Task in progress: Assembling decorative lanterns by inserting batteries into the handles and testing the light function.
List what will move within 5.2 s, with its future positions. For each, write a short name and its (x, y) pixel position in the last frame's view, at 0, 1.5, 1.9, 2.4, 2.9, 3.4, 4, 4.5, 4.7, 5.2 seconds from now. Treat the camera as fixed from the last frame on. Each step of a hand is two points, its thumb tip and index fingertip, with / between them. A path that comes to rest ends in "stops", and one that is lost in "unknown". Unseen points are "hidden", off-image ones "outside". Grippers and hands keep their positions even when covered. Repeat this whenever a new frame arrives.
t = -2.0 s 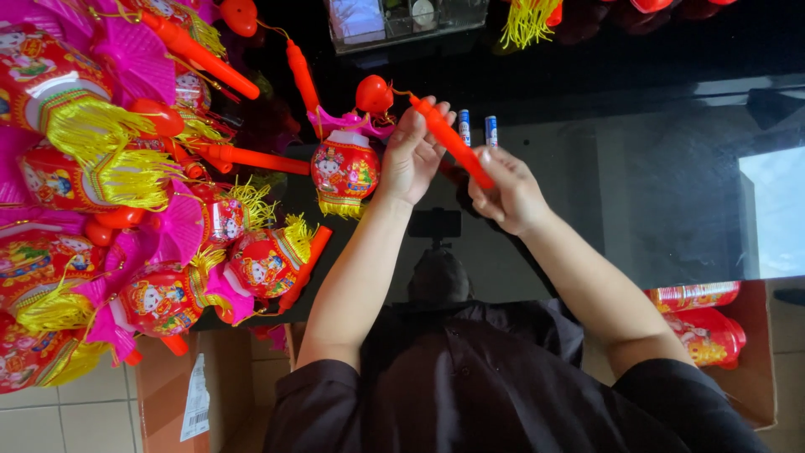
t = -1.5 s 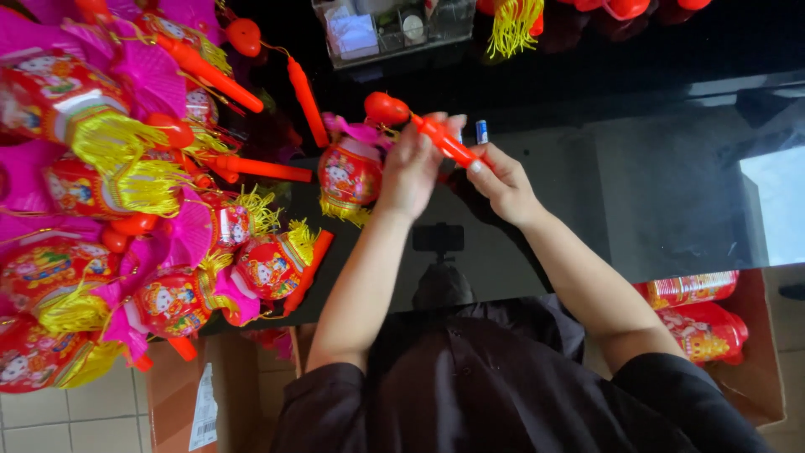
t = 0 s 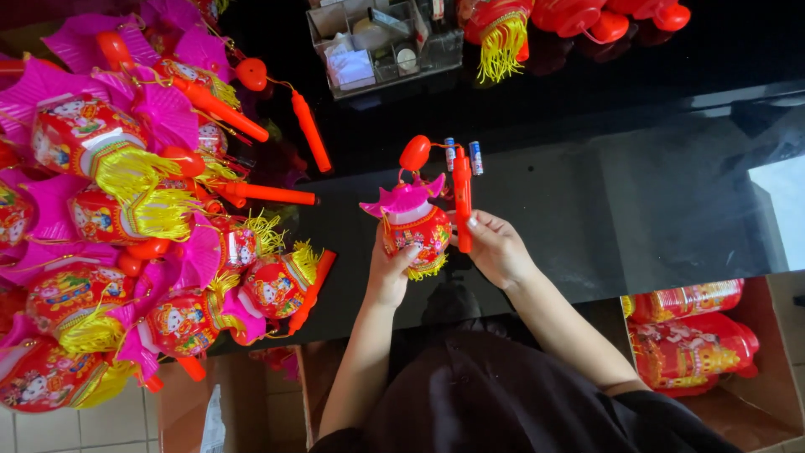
red lantern with pink roof, yellow tassel and stick handle: (416, 232) (433, 266) (367, 297) (218, 402) (265, 356) hidden hidden (274, 362) stops
red lantern with pink roof, yellow tassel and stick handle: (274, 287) (274, 287) (274, 287) (274, 287) (274, 287) (274, 287) (301, 282) (412, 152) (408, 151) (391, 160)
left hand: (423, 249)/(402, 210) (416, 275)/(422, 268) (372, 336)/(345, 297) (209, 422)/(201, 405) (279, 383)/(266, 378) (221, 341)/(202, 329) (214, 346)/(207, 299) (344, 282)/(280, 244) (399, 223)/(351, 191) (319, 112)/(337, 121)
right hand: (468, 216)/(456, 222) (460, 262)/(445, 251) (401, 285)/(385, 267) (244, 375)/(215, 358) (294, 383)/(266, 364) (238, 337)/(227, 298) (309, 314)/(280, 273) (434, 193)/(418, 141) (448, 171)/(427, 134) (397, 205)/(419, 122)

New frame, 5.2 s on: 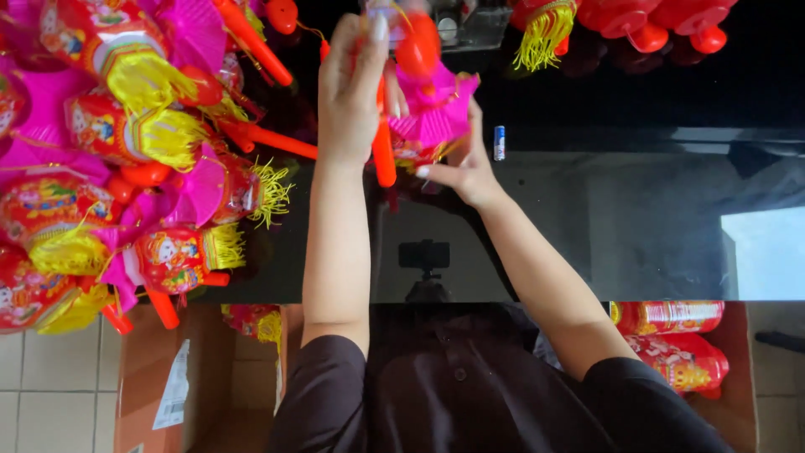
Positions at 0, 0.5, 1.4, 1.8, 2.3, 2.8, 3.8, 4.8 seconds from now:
red lantern with pink roof, yellow tassel and stick handle: (425, 120) (399, 133) (421, 171) (419, 176) (399, 188) (402, 207) (404, 145) (452, 111)
left hand: (380, 36)/(391, 56) (377, 99)/(376, 79) (380, 156)/(400, 103) (369, 155)/(393, 102) (338, 146)/(368, 87) (342, 153)/(380, 92) (339, 105)/(339, 63) (430, 152)/(427, 90)
right hand: (419, 171)/(457, 89) (409, 172)/(415, 116) (444, 131)/(434, 130) (466, 119)/(460, 136) (427, 155)/(423, 155) (411, 170)/(395, 141) (393, 191)/(433, 109) (450, 147)/(475, 97)

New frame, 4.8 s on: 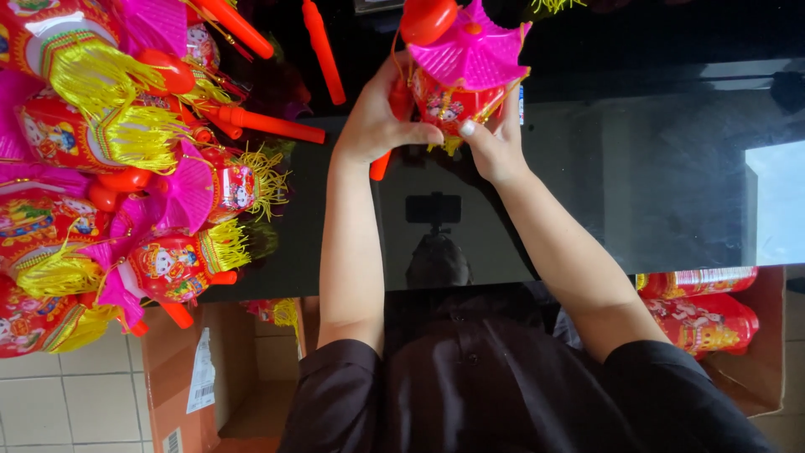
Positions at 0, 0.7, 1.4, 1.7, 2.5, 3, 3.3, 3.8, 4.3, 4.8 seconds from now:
red lantern with pink roof, yellow tassel and stick handle: (462, 78) (439, 62) (393, 45) (408, 59) (416, 60) (399, 63) (403, 68) (424, 66) (402, 57) (410, 72)
left hand: (439, 133)/(430, 55) (447, 109)/(428, 49) (399, 75)/(376, 44) (413, 101)/(391, 44) (421, 105)/(401, 45) (396, 105)/(381, 43) (398, 112)/(390, 49) (425, 107)/(411, 43) (402, 93)/(384, 41) (406, 114)/(392, 51)
right hand: (461, 122)/(488, 59) (431, 124)/(449, 79) (422, 132)/(409, 138) (423, 126)/(470, 69) (422, 131)/(399, 146) (443, 121)/(456, 121) (455, 168)/(434, 143) (428, 180)/(400, 139) (424, 192)/(403, 172) (439, 148)/(442, 131)

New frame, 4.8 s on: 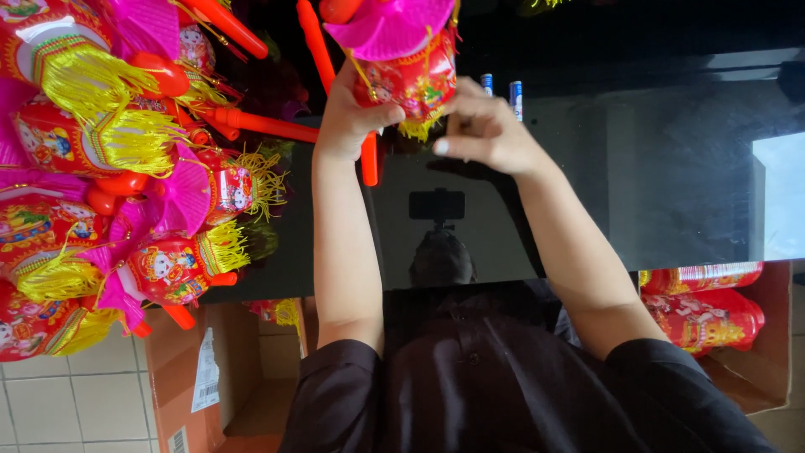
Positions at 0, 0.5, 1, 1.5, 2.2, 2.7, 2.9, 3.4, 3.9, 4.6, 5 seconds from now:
red lantern with pink roof, yellow tassel and stick handle: (405, 69) (398, 61) (434, 69) (412, 62) (414, 130) (416, 138) (423, 157) (452, 256) (376, 165) (405, 170) (416, 163)
left hand: (401, 112)/(387, 48) (396, 105)/(383, 46) (436, 116)/(417, 42) (417, 103)/(395, 39) (332, 95)/(334, 109) (445, 180)/(401, 98) (405, 267)/(407, 226) (414, 283)/(402, 183) (368, 179)/(367, 143) (385, 192)/(390, 153) (423, 206)/(383, 140)
right hand: (436, 146)/(439, 129) (424, 147)/(419, 145) (418, 138)/(437, 91) (423, 125)/(417, 149) (453, 211)/(466, 201) (446, 199)/(444, 164) (493, 201)/(491, 169) (518, 167)/(496, 135) (520, 131)/(483, 126) (514, 146)/(488, 116) (465, 181)/(473, 116)

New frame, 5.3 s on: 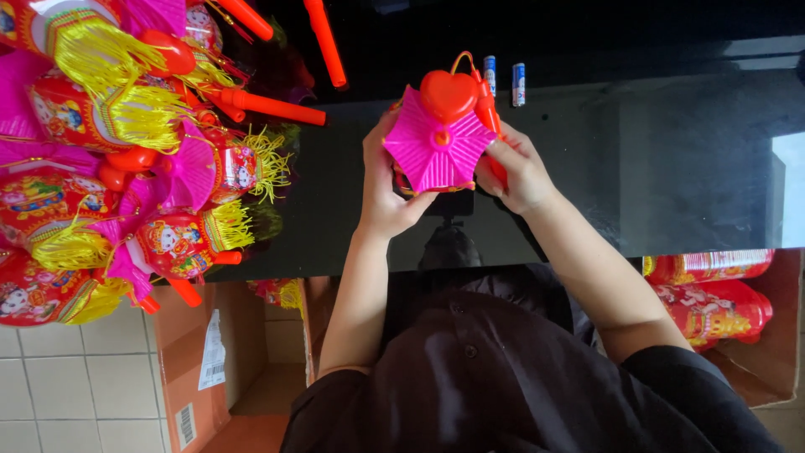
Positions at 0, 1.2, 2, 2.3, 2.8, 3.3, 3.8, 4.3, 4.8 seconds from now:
red lantern with pink roof, yellow tassel and stick handle: (438, 145) (460, 162) (367, 150) (376, 142) (369, 135) (362, 135) (357, 135) stops
left hand: (445, 182)/(381, 118) (465, 179)/(445, 172) (449, 162)/(421, 131) (503, 103)/(484, 80) (468, 79)/(477, 60) (461, 78)/(468, 66) (446, 72)/(458, 62) (440, 70)/(451, 57) (450, 76)/(461, 67)
right hand: (484, 139)/(469, 138) (509, 118)/(471, 148) (494, 105)/(475, 106) (528, 90)/(505, 112) (494, 115)/(486, 127) (506, 116)/(505, 112) (498, 130)/(513, 122) (510, 126)/(518, 114) (499, 149)/(515, 121)

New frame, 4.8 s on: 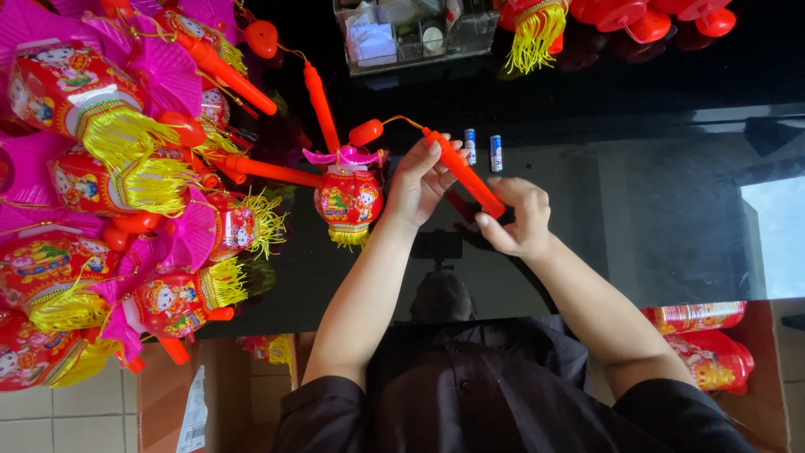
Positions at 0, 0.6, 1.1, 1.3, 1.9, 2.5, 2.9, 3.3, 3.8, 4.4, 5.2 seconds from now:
left hand: (435, 145)/(445, 137) (434, 145)/(444, 136) (433, 145)/(443, 138) (430, 143)/(440, 136) (429, 143)/(437, 137) (425, 140)/(433, 135) (423, 140)/(432, 136) (430, 138)/(437, 134) (425, 138)/(430, 134) (422, 139)/(437, 135) (410, 135)/(426, 137)
right hand: (480, 211)/(494, 187) (470, 203)/(473, 177) (479, 217)/(481, 187) (472, 206)/(488, 205) (474, 207)/(475, 182) (475, 197)/(488, 190) (465, 198)/(478, 171) (473, 189)/(475, 172) (475, 189)/(479, 166) (460, 190)/(453, 177) (461, 155)/(471, 141)

